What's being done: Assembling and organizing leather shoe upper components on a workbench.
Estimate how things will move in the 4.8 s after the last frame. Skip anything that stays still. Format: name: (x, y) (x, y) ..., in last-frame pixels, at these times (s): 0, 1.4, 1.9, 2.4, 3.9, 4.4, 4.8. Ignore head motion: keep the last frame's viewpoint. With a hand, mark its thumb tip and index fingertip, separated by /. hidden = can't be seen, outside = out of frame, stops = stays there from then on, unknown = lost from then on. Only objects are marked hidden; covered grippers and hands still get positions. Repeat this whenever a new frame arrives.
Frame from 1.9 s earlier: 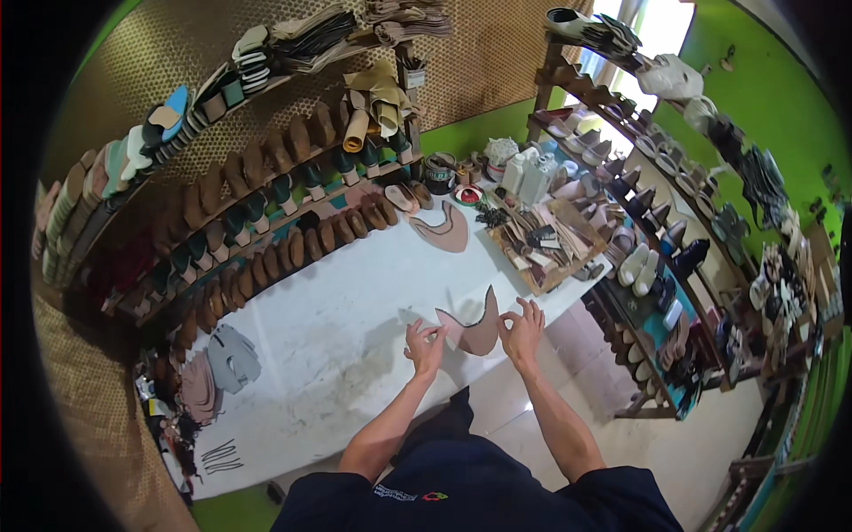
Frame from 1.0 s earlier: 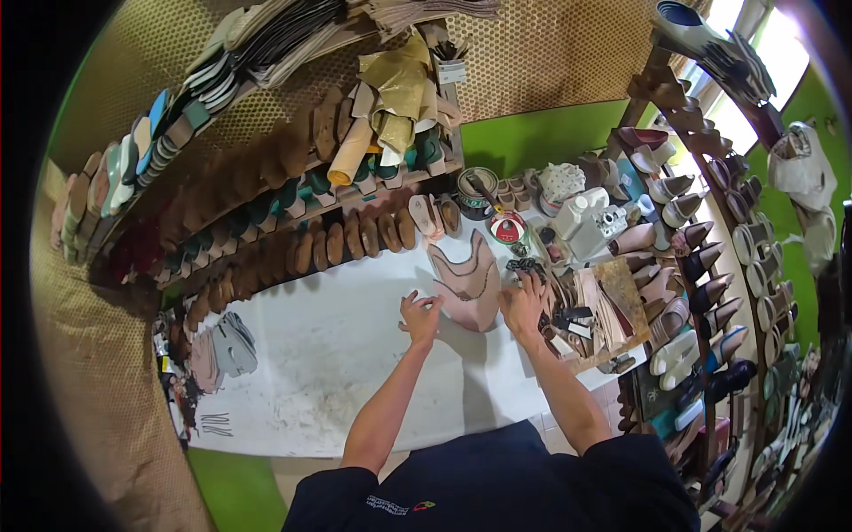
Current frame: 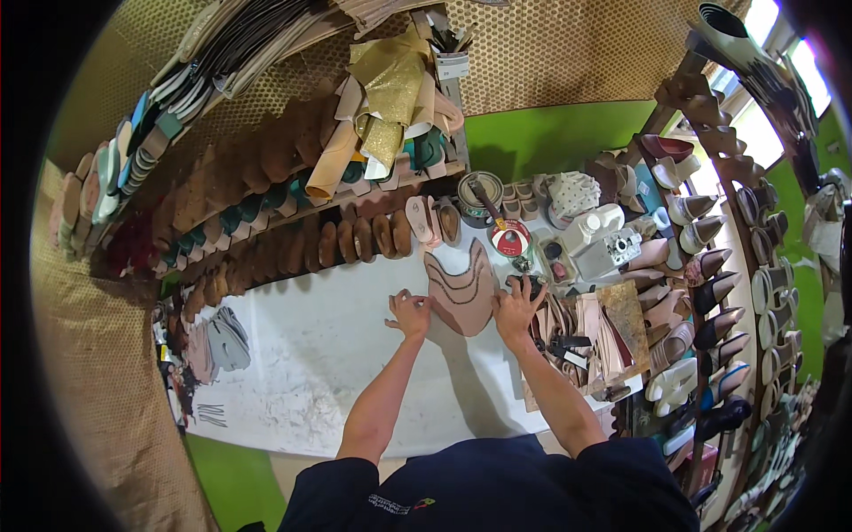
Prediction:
pink U-shaped leather shoe upper: hidden hidden hidden hidden (194, 346) (179, 342) (152, 319)
left hand: (432, 299)/(429, 301) (457, 323)/(444, 297) unknown
right hand: (496, 298)/(500, 297) (477, 314)/(485, 286) (421, 337)/(426, 310) (317, 415)/(315, 401) (215, 360)/(217, 354) (191, 329)/(194, 324) (162, 312)/(164, 307)

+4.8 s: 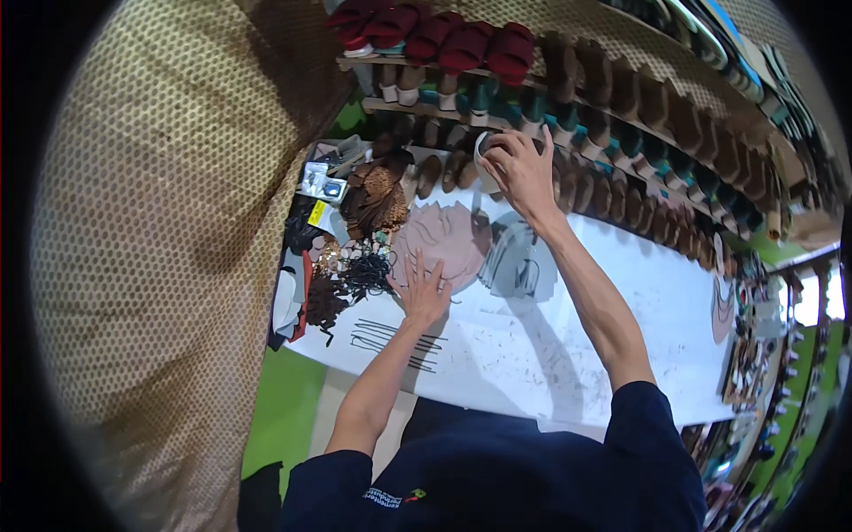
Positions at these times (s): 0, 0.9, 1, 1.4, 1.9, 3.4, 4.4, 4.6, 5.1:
pink U-shaped leather shoe upper: (487, 165) (488, 364) stops
thin black trim cord: (402, 330) (402, 330) (402, 330) (402, 330) (458, 353) (504, 373) (504, 358) stops
left hand: (450, 285)/(441, 262) (393, 328)/(394, 316) (398, 332)/(399, 319) (426, 339)/(428, 324) (446, 351)/(443, 344) (450, 336)/(462, 328) (451, 337)/(466, 328) (451, 337)/(466, 327) (452, 336)/(474, 323)
right hand: (485, 164)/(491, 160) (477, 369)/(482, 367) (466, 355)/(470, 351) (451, 336)/(453, 333) (493, 350)/(499, 348) (473, 357)/(476, 353) (476, 329)/(479, 326) stops

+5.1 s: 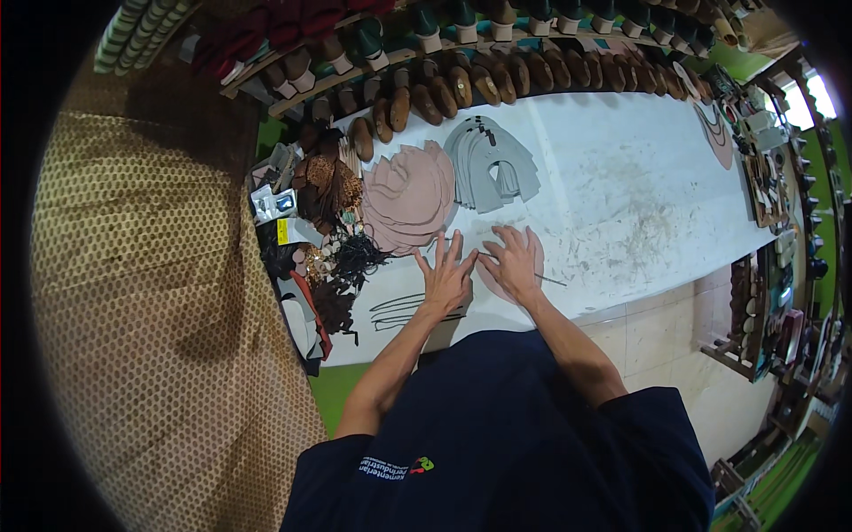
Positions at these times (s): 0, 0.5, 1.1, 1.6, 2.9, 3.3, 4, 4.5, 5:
left hand: (464, 274)/(478, 251) (468, 275)/(476, 250) (476, 276)/(477, 248) (476, 276)/(483, 252) (485, 282)/(490, 258) (492, 286)/(497, 262) stops
right hand: (486, 256)/(488, 250) (510, 263)/(513, 263) (505, 273)/(508, 272) (504, 272)/(509, 271) (502, 274)/(507, 275) (502, 274)/(507, 274) (528, 283)/(530, 278) (528, 285)/(532, 283) (528, 278)/(533, 277)

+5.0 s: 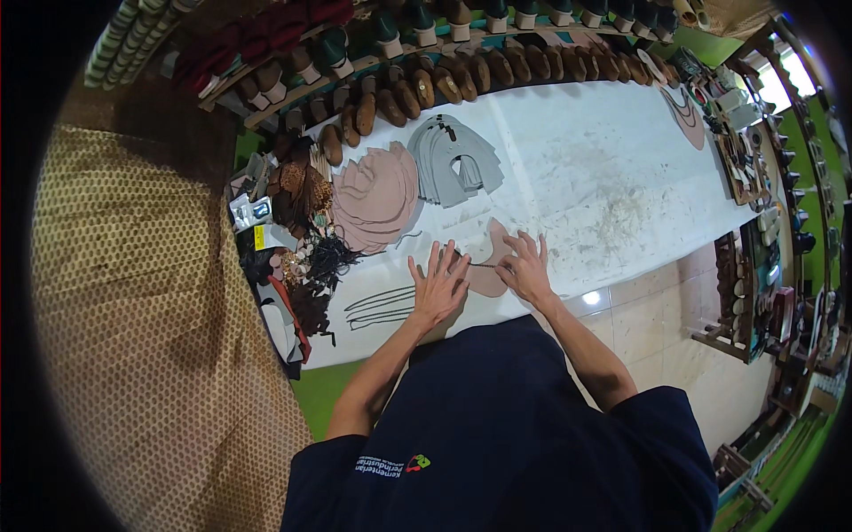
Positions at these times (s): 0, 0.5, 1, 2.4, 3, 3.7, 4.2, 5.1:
left hand: (467, 283)/(469, 258) (471, 287)/(472, 262) (473, 287)/(477, 261) (487, 287)/(482, 259) (481, 290)/(477, 260) (481, 292)/(477, 262) (496, 280)/(481, 258) (506, 273)/(487, 252)
right hand: (498, 270)/(503, 269) (499, 262)/(503, 262) (498, 261)/(504, 261) (526, 241)/(530, 238) (530, 255)/(531, 251) (525, 237)/(527, 234) (519, 230)/(520, 227) (506, 218)/(506, 215)

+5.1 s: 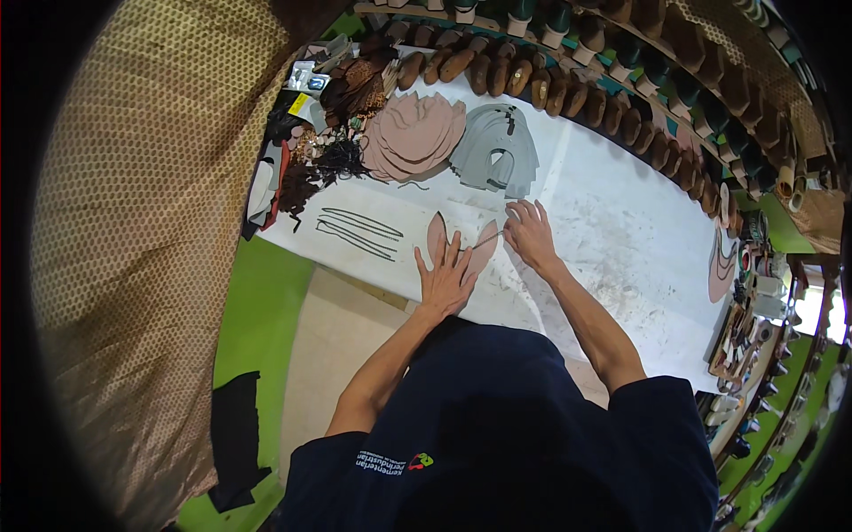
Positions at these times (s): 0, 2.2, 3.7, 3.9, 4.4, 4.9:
left hand: (474, 275)/(472, 247) (487, 262)/(483, 238) unknown
right hand: (508, 230)/(510, 228) (496, 222)/(498, 218) (497, 220)/(502, 219) (509, 218)/(512, 216) (497, 236)/(494, 223) (493, 246)/(489, 228)

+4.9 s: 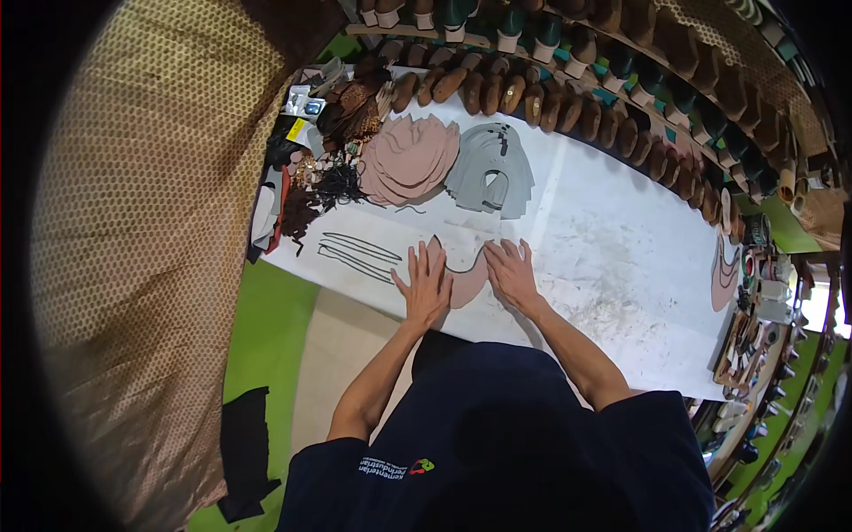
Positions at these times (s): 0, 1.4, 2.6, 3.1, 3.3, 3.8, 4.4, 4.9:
pink U-shaped leather shoe upper: (462, 287) (462, 287) (462, 287) (451, 283) (452, 284) (503, 302) (615, 390) (657, 389)
thin black trim cord: (461, 273) (461, 273) (461, 273) (456, 270) (456, 270) (506, 287) (620, 375) (661, 375)
right hand: (490, 267)/(486, 248) (446, 293)/(441, 270) (444, 280)/(447, 255) (482, 280)/(494, 275) (487, 275)/(492, 276) (532, 303)/(535, 303) (635, 391)/(637, 390) (676, 388)/(677, 387)

